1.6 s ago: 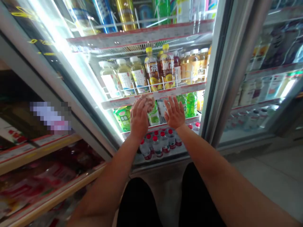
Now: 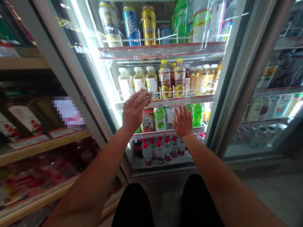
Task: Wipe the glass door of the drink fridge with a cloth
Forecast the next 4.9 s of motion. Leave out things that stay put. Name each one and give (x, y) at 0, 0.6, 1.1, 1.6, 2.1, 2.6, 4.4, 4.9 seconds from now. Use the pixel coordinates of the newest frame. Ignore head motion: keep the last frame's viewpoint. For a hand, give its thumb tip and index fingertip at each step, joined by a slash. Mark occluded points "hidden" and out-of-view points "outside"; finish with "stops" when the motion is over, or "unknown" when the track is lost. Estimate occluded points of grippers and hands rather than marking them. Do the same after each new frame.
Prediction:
crumpled beige cloth: (145, 96) (110, 89) (100, 83) (119, 81) (136, 80) (146, 89) hidden (137, 36)
left hand: (141, 105)/(150, 98) (116, 99)/(118, 90) (106, 91)/(103, 81) (123, 90)/(125, 80) (133, 90)/(135, 72) (138, 95)/(138, 79) (133, 98)/(122, 80) (132, 96)/(117, 77)
right hand: (173, 119)/(174, 109) (173, 120)/(174, 109) (173, 120)/(174, 109) (173, 119)/(174, 109) (173, 120)/(174, 109) (155, 105)/(148, 89) unknown

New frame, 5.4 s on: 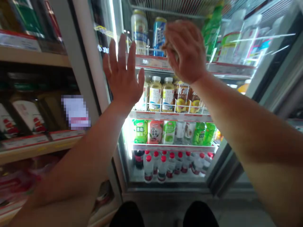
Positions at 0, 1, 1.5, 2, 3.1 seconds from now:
crumpled beige cloth: (169, 48) (170, 50) (180, 57) (191, 57) (182, 71)
left hand: (145, 74)/(132, 48) (145, 68)/(137, 46) (150, 71)/(140, 46) stops
right hand: (169, 45)/(166, 30) (169, 50)/(165, 36) (184, 65)/(177, 49) (195, 63)/(192, 45) (186, 76)/(179, 61)

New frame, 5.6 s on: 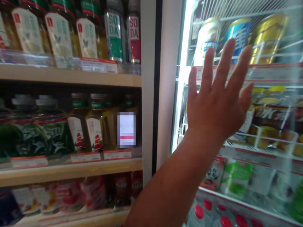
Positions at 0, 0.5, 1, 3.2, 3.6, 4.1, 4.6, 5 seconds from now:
crumpled beige cloth: hidden hidden hidden hidden outside outside (278, 147) (238, 112)
left hand: (249, 88)/(248, 54) (248, 86)/(249, 50) (249, 95)/(247, 61) (227, 140)/(220, 110) (226, 141)/(215, 112) (223, 140)/(212, 111) (226, 141)/(213, 111) (228, 142)/(213, 112)

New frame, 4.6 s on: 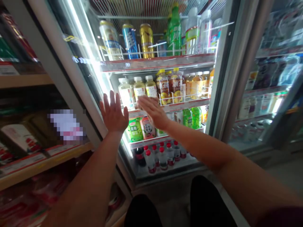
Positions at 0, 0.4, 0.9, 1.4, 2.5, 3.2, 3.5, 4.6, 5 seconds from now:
crumpled beige cloth: (143, 103) (125, 91) (147, 101) (170, 106) hidden (132, 76) (113, 71) (168, 62) (192, 64)
right hand: (147, 106)/(135, 99) (132, 98)/(119, 90) (151, 103)/(139, 98) (174, 108)/(163, 103) unknown

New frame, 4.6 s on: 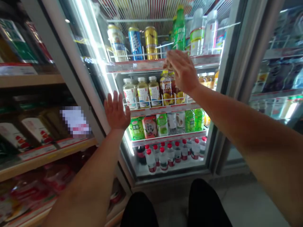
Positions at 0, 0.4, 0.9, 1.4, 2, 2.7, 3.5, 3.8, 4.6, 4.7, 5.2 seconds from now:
crumpled beige cloth: (169, 63) (193, 65) (207, 69) (195, 63) (143, 82) (143, 66) (173, 82) (192, 83) (198, 67) (190, 79) (151, 87)
right hand: (174, 72)/(163, 60) (196, 73)/(190, 61) (210, 77)/(205, 64) (197, 72)/(194, 55) (142, 89)/(129, 82) (144, 74)/(134, 64) (176, 89)/(165, 83) (193, 88)/(185, 79) (199, 73)/(197, 59) (194, 80)/(190, 66) (153, 93)/(141, 87)

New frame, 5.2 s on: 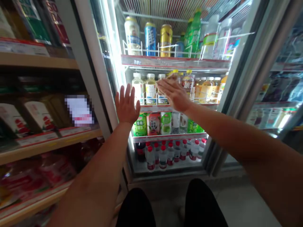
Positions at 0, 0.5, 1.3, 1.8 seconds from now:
crumpled beige cloth: (165, 83) (152, 75) (191, 66) (211, 77)
right hand: (166, 89)/(155, 82) (149, 85)/(137, 80) (192, 74)/(186, 63) (212, 82)/(208, 71)

